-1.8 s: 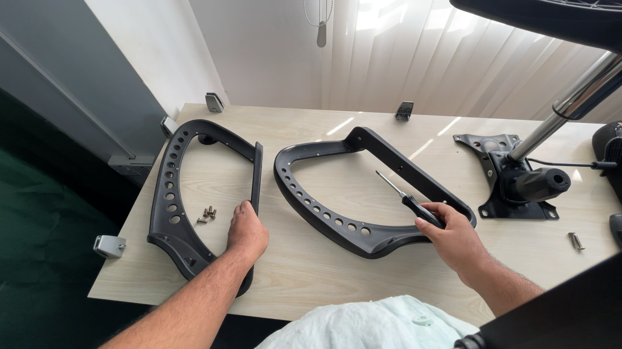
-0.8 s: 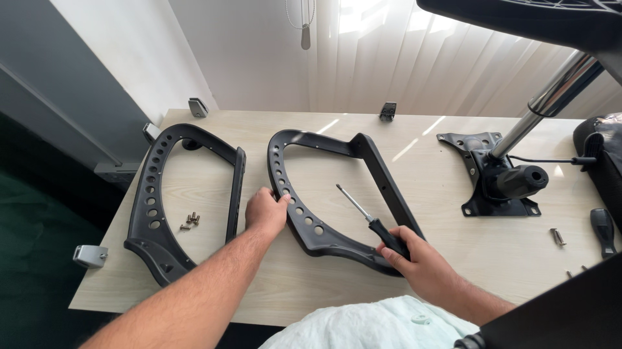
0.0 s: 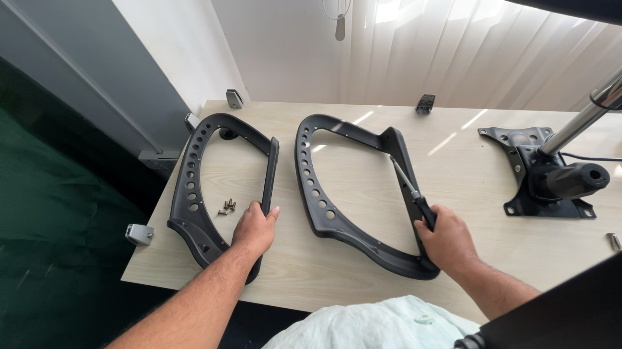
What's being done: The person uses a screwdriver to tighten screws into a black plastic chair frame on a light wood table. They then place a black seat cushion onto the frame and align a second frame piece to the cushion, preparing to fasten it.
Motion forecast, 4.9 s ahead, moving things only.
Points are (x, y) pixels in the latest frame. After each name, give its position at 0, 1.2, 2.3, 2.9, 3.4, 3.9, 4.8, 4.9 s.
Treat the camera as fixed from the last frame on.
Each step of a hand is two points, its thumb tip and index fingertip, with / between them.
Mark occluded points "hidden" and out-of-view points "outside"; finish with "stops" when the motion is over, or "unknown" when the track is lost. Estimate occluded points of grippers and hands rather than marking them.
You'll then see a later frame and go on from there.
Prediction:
black plastic armrest frame: (201, 207) (190, 193) stops
black plastic armrest frame: (332, 206) (301, 193) (295, 184) (292, 179) (295, 175) stops
black-handled screwdriver: (420, 202) (421, 212) (419, 219) (419, 219) (419, 219) (399, 200) (389, 199) (389, 200)
wheeled chair base with gas lift and mounting plate: (593, 111) (593, 111) (593, 111) (596, 104) (615, 111) stops
bunch of long metal screws: (613, 241) (613, 241) (613, 241) (613, 241) (613, 241) (613, 241) (602, 265) (600, 265)
left hand: (276, 209)/(263, 215) (335, 245)/(322, 229) (358, 255)/(344, 231) (359, 233)/(338, 201) (461, 271)/(459, 232) (416, 233)/(409, 232) (385, 227)/(375, 197) (385, 227)/(374, 197)
right hand: (418, 223)/(426, 225) (428, 228)/(437, 223) (433, 234)/(446, 220) (539, 180)/(571, 156) (533, 191)/(568, 166) (610, 262)/outside (572, 272)/(580, 266) (571, 270)/(577, 263)

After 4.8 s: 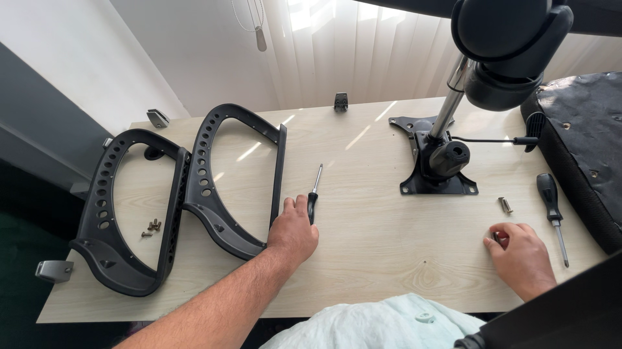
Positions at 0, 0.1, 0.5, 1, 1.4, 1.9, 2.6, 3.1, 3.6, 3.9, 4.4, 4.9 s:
bunch of long metal screws: (501, 231) (499, 232) (484, 231) (459, 215) (416, 207) (351, 207) (360, 202) stops
left hand: (308, 226)/(297, 199) (307, 226)/(297, 199) (306, 227)/(299, 200) (308, 226)/(302, 203) (315, 227)/(299, 204) (311, 233)/(294, 213) (308, 239)/(290, 217) (305, 254)/(298, 222) (305, 262)/(303, 239) (305, 265)/(302, 249) (327, 262)/(320, 264) (510, 254)/(483, 239)
right hand: (485, 242)/(493, 235) (484, 240)/(491, 233) (487, 218)/(499, 200) (449, 221)/(455, 204) (393, 224)/(411, 197) (328, 227)/(339, 197) (427, 222)/(440, 200) (444, 262)/(461, 230) (438, 265)/(458, 234) (431, 270)/(453, 237) (551, 221)/(573, 212) outside

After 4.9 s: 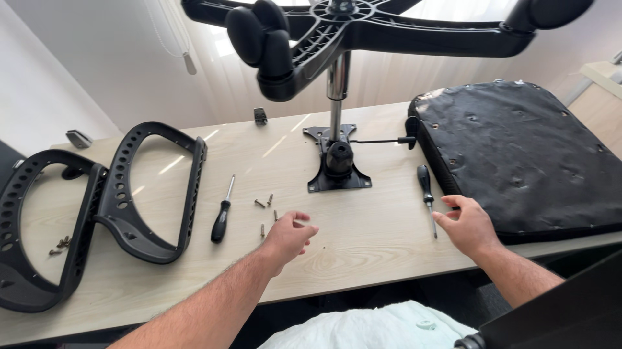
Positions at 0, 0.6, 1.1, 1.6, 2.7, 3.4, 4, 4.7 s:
black seat cushion: (515, 155) (515, 155) (515, 155) (484, 178) (481, 185) (465, 188) (388, 192) (329, 189)
left hand: (314, 229)/(307, 221) (426, 211)/(401, 200) (497, 212)/(461, 201) (535, 211)/(490, 208) (550, 212)/(487, 213) (541, 236)/(467, 230) (359, 257)/(314, 249) (199, 254)/(180, 243)
right hand: (435, 215)/(446, 199) (525, 197)/(532, 181) (583, 194)/(591, 175) outside outside outside (529, 216)/(544, 220) (387, 204)/(398, 193)

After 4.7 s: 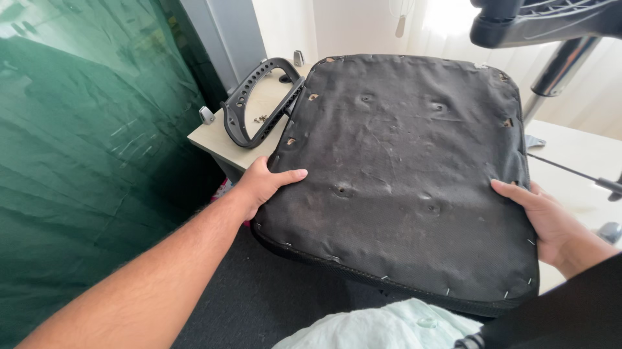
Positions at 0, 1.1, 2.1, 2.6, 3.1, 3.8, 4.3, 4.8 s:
black plastic armrest frame: (290, 105) (290, 105) (290, 105) (290, 105) (337, 166) (333, 158) (362, 170) (427, 136)
black seat cushion: (398, 170) (342, 138) (333, 108) (319, 74) (308, 74) (314, 69) (315, 81) (323, 90)
left hand: (305, 173)/(282, 163) (222, 141)/(257, 153) (306, 151)/(316, 151) (294, 117)/(301, 113) (290, 111)/(295, 109) (284, 103)/(290, 101) (290, 115)/(295, 114) (300, 127)/(304, 122)
right hand: (494, 183)/(499, 181) (427, 142)/(439, 147) (409, 111)/(415, 128) (407, 150)/(401, 149) (351, 199)/(358, 165) (353, 191)/(365, 184) (378, 200)/(377, 180) (411, 204)/(409, 185)

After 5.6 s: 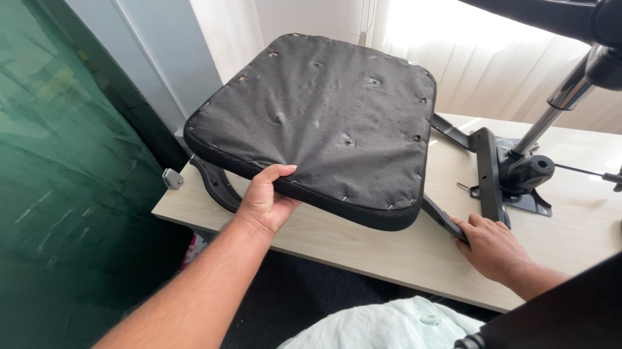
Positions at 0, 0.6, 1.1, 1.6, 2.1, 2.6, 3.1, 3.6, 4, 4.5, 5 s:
black plastic armrest frame: (484, 181) (474, 193) stops
black and grey screwdriver: hidden (609, 244) (609, 244) (609, 244) (609, 244) (609, 244) (609, 244) outside outside outside outside
wheeled chair base with gas lift and mounting plate: (557, 107) (557, 107) (530, 107) (528, 105) (569, 112) outside outside stops
black seat cushion: (321, 120) (319, 127) (333, 127) (336, 127) (337, 126) (335, 122) (320, 120) (321, 124) (326, 124) (334, 127) (339, 123)
left hand: (291, 167)/(295, 160) (288, 174)/(294, 166) (302, 172)/(309, 162) (303, 172)/(309, 162) (303, 170)/(309, 161) (301, 168)/(306, 159) (290, 167)/(293, 157) (291, 170)/(296, 161) (293, 172)/(298, 162) (296, 167)/(301, 158) (297, 164)/(302, 154)
right hand: (456, 238)/(452, 216) (455, 210)/(473, 193) (480, 181)/(498, 153) (480, 175)/(496, 155) (512, 185)/(529, 165) (569, 200)/(585, 181) (533, 212)/(538, 194) (426, 196)/(422, 174) (533, 256)/(554, 246) (545, 283)/(592, 285) (512, 273)/(549, 252)

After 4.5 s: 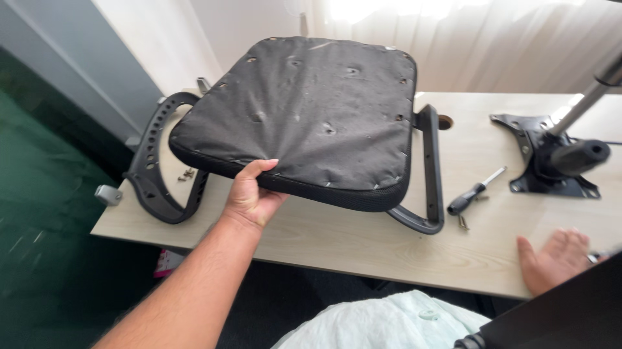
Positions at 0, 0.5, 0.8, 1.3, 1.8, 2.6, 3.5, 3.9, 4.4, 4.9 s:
black plastic armrest frame: (431, 170) (431, 170) (431, 170) (431, 170) (431, 170) (431, 170) (431, 170) (431, 170) (431, 170) (439, 150)
black and grey screwdriver: (595, 258) (575, 218) (556, 211) (552, 202) (546, 206) (538, 213) (538, 210) (524, 203) (522, 191) (522, 190)
black seat cushion: (303, 116) (307, 112) (309, 112) (303, 112) (298, 113) (301, 101) (289, 109) (284, 112) (288, 114) (275, 117)
left hand: (273, 160)/(277, 152) (273, 157)/(277, 148) (277, 159)/(281, 146) (275, 160)/(277, 151) (271, 160)/(273, 150) (275, 152)/(276, 139) (264, 155)/(267, 145) (259, 157)/(261, 147) (262, 158)/(265, 150) (251, 161)/(255, 155)
right hand: (522, 233)/(564, 227) (492, 228)/(521, 204) (477, 226)/(499, 200) (495, 214)/(524, 192) (495, 225)/(520, 193) (499, 245)/(512, 212) (506, 228)/(528, 202) (505, 212)/(514, 198) (497, 200)/(519, 177) (409, 187)/(427, 176)

